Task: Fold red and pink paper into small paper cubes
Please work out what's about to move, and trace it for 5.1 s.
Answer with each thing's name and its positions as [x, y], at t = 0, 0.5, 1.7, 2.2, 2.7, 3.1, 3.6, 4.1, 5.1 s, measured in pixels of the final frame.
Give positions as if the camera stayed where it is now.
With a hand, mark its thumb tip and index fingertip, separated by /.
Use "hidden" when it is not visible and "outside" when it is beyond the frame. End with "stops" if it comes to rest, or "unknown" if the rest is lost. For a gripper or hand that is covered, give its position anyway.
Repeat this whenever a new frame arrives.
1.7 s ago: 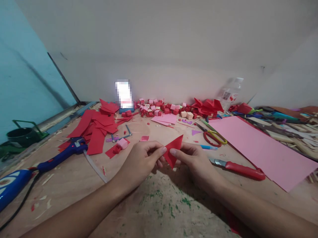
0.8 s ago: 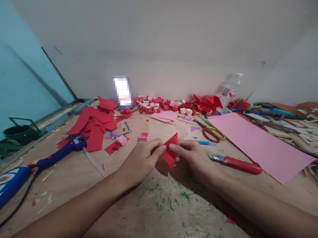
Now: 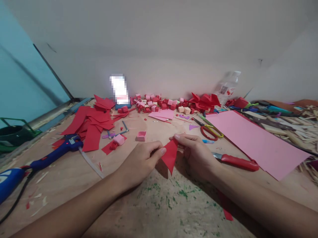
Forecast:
small red paper square: [170, 155] [166, 147] [158, 136] [155, 132] [165, 139] [165, 141] [165, 145] stops
left hand: [166, 148]/[158, 162] [163, 142]/[159, 157] [153, 133]/[150, 147] [147, 128]/[146, 141] [165, 142]/[159, 151] [171, 147]/[157, 154] [161, 143]/[160, 142] [151, 140]/[155, 139] [165, 147]/[164, 153]
right hand: [172, 136]/[172, 140] [166, 142]/[165, 153] [159, 151]/[160, 160] [162, 150]/[163, 160] [164, 147]/[158, 145] [161, 152]/[158, 149] [166, 145]/[165, 149] [172, 145]/[166, 142] [164, 147]/[163, 153]

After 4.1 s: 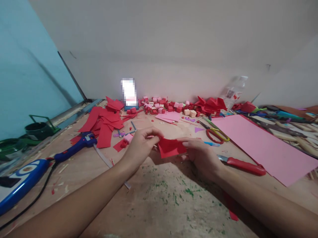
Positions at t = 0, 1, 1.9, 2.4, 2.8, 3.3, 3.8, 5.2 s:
small red paper square: [171, 147] [172, 146] [164, 144] [170, 142] [174, 139] [174, 140] [174, 142] [172, 138]
left hand: [160, 139]/[164, 139] [174, 147]/[172, 151] [163, 130]/[160, 139] [175, 141]/[172, 143] [177, 148]/[173, 138] [166, 138]/[168, 136] [167, 138]/[167, 140] [173, 145]/[170, 146]
right hand: [180, 145]/[174, 142] [172, 146]/[171, 152] [173, 147]/[173, 157] [176, 146]/[172, 142] [169, 155]/[163, 144] [175, 145]/[171, 142] [176, 143]/[174, 148] [172, 149]/[168, 142]

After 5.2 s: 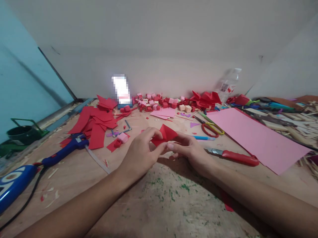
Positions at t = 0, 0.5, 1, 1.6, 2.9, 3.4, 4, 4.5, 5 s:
small red paper square: [166, 135] [168, 148] [167, 151] [166, 148] [168, 146] [167, 150] [167, 152] [167, 154] [166, 159]
left hand: [167, 143]/[164, 143] [171, 142]/[168, 140] [167, 140]/[168, 146] [165, 136]/[165, 144] [167, 136]/[165, 136] [168, 138]/[169, 148] [167, 140]/[169, 149] [168, 142]/[168, 151] [170, 142]/[169, 149]
right hand: [165, 146]/[162, 140] [167, 145]/[166, 147] [165, 145]/[167, 152] [163, 149]/[164, 154] [168, 141]/[169, 147] [167, 143]/[167, 151] [167, 143]/[168, 151] [171, 140]/[170, 147] [166, 149]/[168, 158]

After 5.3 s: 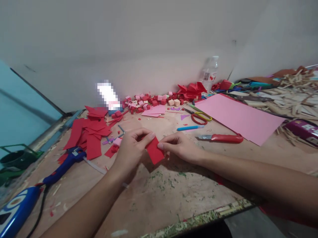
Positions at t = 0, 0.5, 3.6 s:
small red paper square: [155, 151] hidden [157, 158]
left hand: [156, 134]/[156, 142] [132, 134]/[138, 131] [155, 152]/[156, 162]

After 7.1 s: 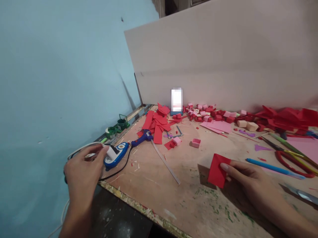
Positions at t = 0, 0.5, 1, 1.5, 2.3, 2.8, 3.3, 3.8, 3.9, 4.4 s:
small red paper square: [218, 171] [217, 169] [219, 168] [225, 169] [222, 167] [222, 163] [222, 158] [222, 157] [223, 156] [223, 153]
left hand: [105, 148]/[102, 147] [105, 148]/[102, 147] [149, 147]/[145, 158] [235, 143]/[224, 147] [226, 154]/[223, 162] [224, 153]/[220, 162] stops
right hand: [218, 163]/[224, 177] [218, 162]/[226, 179] [221, 159]/[225, 175] [226, 158]/[224, 169] [225, 158]/[223, 167] [224, 158]/[219, 167] [223, 158]/[224, 170] [221, 156]/[223, 170] [221, 156]/[222, 169] [225, 154]/[223, 160]

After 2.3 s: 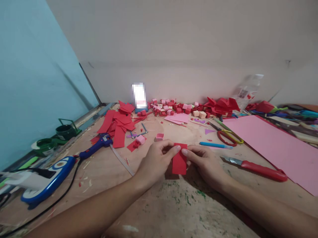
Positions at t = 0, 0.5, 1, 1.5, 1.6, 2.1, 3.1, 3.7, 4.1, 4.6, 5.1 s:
small red paper square: [179, 159] [179, 155] [179, 151] [180, 149] [180, 148] [180, 146] [182, 148] [180, 149] [182, 148] [182, 147] [180, 141]
left hand: [182, 146]/[180, 154] [180, 145]/[179, 155] [179, 146]/[180, 154] [179, 148]/[179, 155] [179, 148]/[179, 155] [180, 148]/[179, 155] [178, 145]/[177, 149] [174, 146]/[176, 147] [176, 145]/[178, 146] [177, 148]/[175, 135] [181, 154]/[182, 152]
right hand: [181, 150]/[181, 159] [179, 151]/[178, 159] [178, 151]/[181, 162] [177, 149]/[181, 162] [177, 149]/[181, 161] [181, 146]/[182, 151] [182, 150]/[176, 141] stops

